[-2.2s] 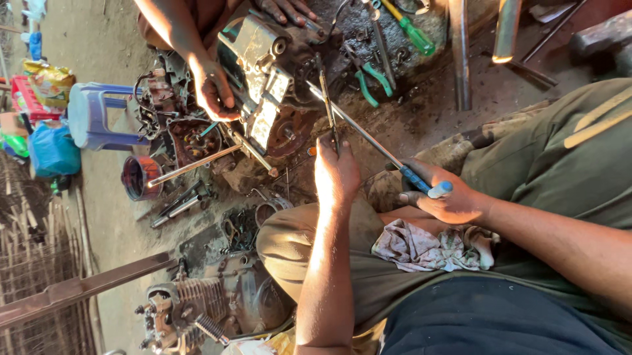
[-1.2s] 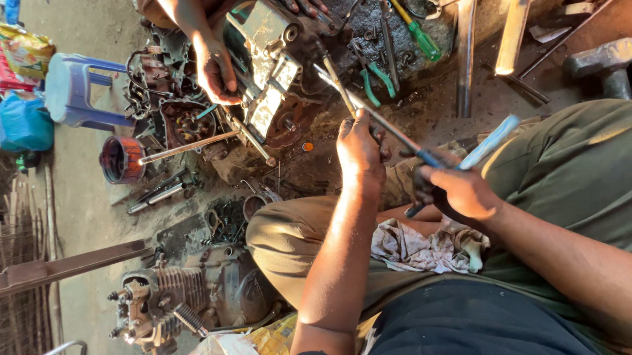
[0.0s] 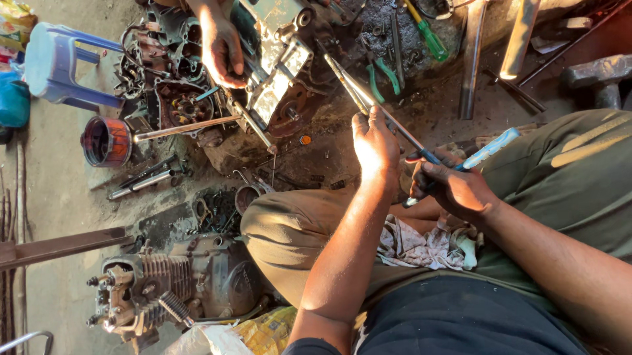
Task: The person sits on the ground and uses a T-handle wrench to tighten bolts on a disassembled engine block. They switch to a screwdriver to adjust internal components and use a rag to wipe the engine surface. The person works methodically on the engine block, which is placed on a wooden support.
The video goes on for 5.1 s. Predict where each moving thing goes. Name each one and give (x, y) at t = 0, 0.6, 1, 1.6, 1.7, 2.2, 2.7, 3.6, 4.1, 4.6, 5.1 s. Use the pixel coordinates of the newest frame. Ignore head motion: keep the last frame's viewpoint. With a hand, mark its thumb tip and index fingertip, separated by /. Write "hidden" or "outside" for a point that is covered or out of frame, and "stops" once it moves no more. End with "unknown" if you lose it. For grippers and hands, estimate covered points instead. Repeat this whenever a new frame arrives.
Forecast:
blue-handled T-handle wrench: (395, 122) (403, 132) (402, 132) (418, 150) (423, 160) (425, 165) (424, 161) (383, 127) (392, 127) (395, 127) (389, 124)
flat metal screwdriver: (351, 91) (354, 88) (351, 85) (358, 77) (357, 77) (359, 77) (356, 78) (336, 112) (325, 106) (318, 107) (318, 105)
left hand: (373, 107)/(380, 115) (376, 103)/(381, 110) (367, 99)/(380, 111) (387, 93)/(395, 89) (390, 89)/(395, 88) (388, 96)/(398, 96) (382, 94)/(392, 98) (351, 136)/(362, 143) (333, 136)/(345, 145) (325, 136)/(324, 144) (320, 136)/(324, 145)
right hand: (427, 164)/(411, 162) (427, 164)/(418, 166) (428, 165)/(421, 167) (426, 170)/(423, 173) (422, 173)/(418, 173) (416, 179)/(409, 169) (414, 182)/(421, 174) (431, 184)/(415, 165) (432, 183)/(425, 167) (423, 183)/(425, 165) (422, 193)/(420, 172)

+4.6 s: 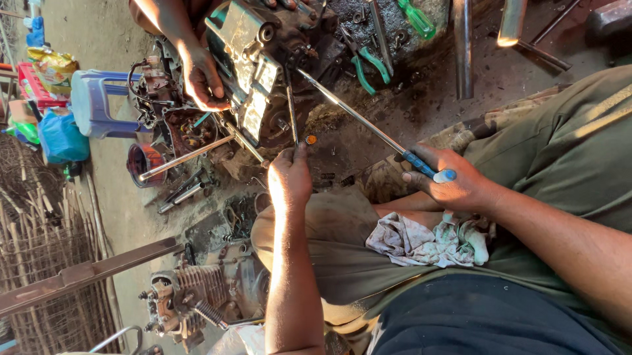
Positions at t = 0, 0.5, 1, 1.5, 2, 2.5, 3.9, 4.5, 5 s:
blue-handled T-handle wrench: (369, 125) (363, 124) (376, 124) (377, 120) (370, 132) (375, 124) (339, 144) (374, 110) (365, 125)
right hand: (404, 178)/(405, 159) (404, 189)/(400, 168) (422, 179)/(419, 167) (428, 177)/(425, 160) (414, 191)/(413, 169) (441, 173)/(421, 144) (367, 192)/(359, 185) (425, 155)/(428, 146) (395, 170)/(410, 167)

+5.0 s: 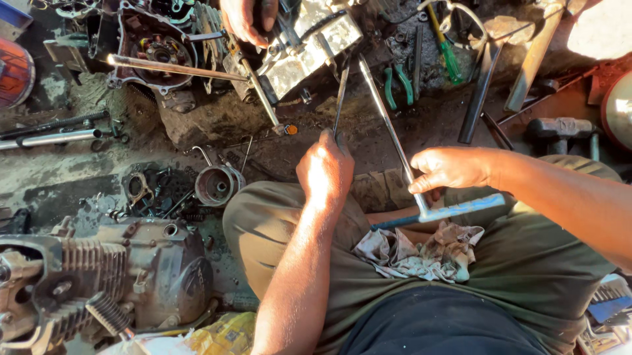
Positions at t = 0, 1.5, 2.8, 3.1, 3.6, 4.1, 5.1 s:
flat metal screwdriver: (339, 105) (343, 108) (338, 118) (340, 105) (339, 108) stops
right hand: (411, 189)/(419, 191) (411, 174)/(421, 178) (413, 173)/(407, 170) (423, 171)/(408, 172) (425, 166)/(413, 169) (428, 162)/(415, 165) (420, 161)/(415, 166)

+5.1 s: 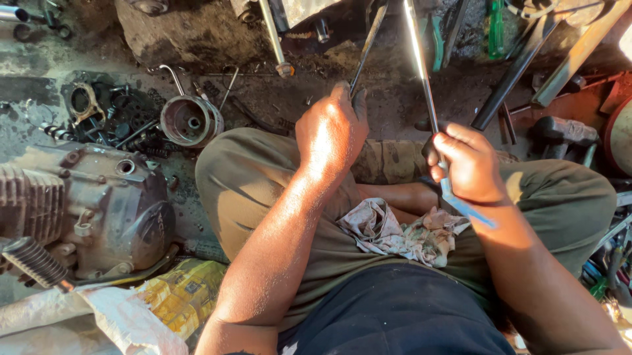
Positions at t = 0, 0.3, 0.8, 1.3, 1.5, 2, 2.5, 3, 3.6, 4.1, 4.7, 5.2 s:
blue-handled T-handle wrench: (428, 96) (428, 99) (423, 104) (427, 116) (427, 120) (430, 113) (419, 118) (424, 114) (418, 114) (427, 115) (434, 113) (423, 117)
left hand: (364, 94)/(345, 105) (364, 97)/(347, 108) (365, 93)/(350, 107) (359, 98)/(345, 112) (349, 103)/(338, 105) (357, 89)/(346, 89) (367, 83)/(353, 88) (369, 93)/(354, 101) (364, 89)/(349, 99) (368, 90)/(353, 100) (367, 90)/(352, 102) (364, 94)/(349, 103)
right hand: (439, 137)/(430, 140) (437, 142)/(439, 129) (425, 132)/(424, 137) (438, 154)/(418, 152) (461, 158)/(434, 158) (480, 146)/(457, 155) (436, 181)/(438, 190) (431, 172)/(443, 178) (416, 171)/(422, 176) (432, 176)/(445, 174) (444, 147)/(435, 154) (419, 157)/(428, 162)

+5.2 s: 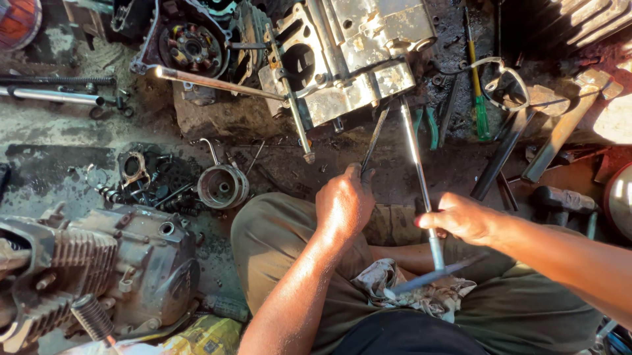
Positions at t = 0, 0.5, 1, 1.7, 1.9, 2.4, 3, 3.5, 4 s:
blue-handled T-handle wrench: (423, 187) (427, 189) (424, 184) (423, 181) (426, 177) (423, 166) (422, 167) (445, 182) (441, 199)
flat metal screwdriver: (373, 141) (374, 141) (374, 143) (377, 136) (379, 131) (381, 134) stops
left hand: (372, 173)/(359, 178) (371, 173)/(358, 177) (371, 174)/(358, 179) (374, 166)/(362, 170) (377, 164)/(365, 169) (382, 162)/(368, 167) (384, 165)/(370, 162) (382, 164)/(366, 158) (382, 164)/(365, 159)
right hand: (420, 222)/(429, 227) (432, 209)/(431, 221) (425, 206)/(432, 219) (428, 192)/(429, 197) (422, 191)/(432, 200) (421, 181)/(419, 188) (449, 249)/(439, 255) (487, 261)/(469, 245) (453, 279)/(448, 274)

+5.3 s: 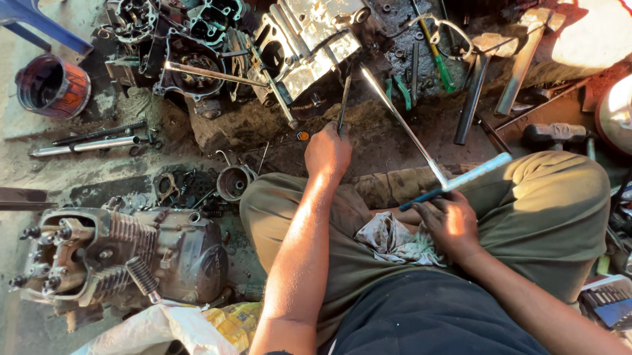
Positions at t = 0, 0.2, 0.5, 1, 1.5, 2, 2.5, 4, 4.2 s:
blue-handled T-handle wrench: (411, 135) (419, 133) (402, 140) (384, 142) (403, 137) (420, 133) (397, 139) (380, 142) (382, 140)
right hand: (419, 206)/(428, 200) (461, 176)/(463, 157) (436, 218)/(428, 206) (436, 197)/(430, 210) (416, 198)/(416, 194) (472, 175)/(480, 172) (448, 204)/(429, 188) (427, 192)/(426, 182) (419, 191)/(409, 197)

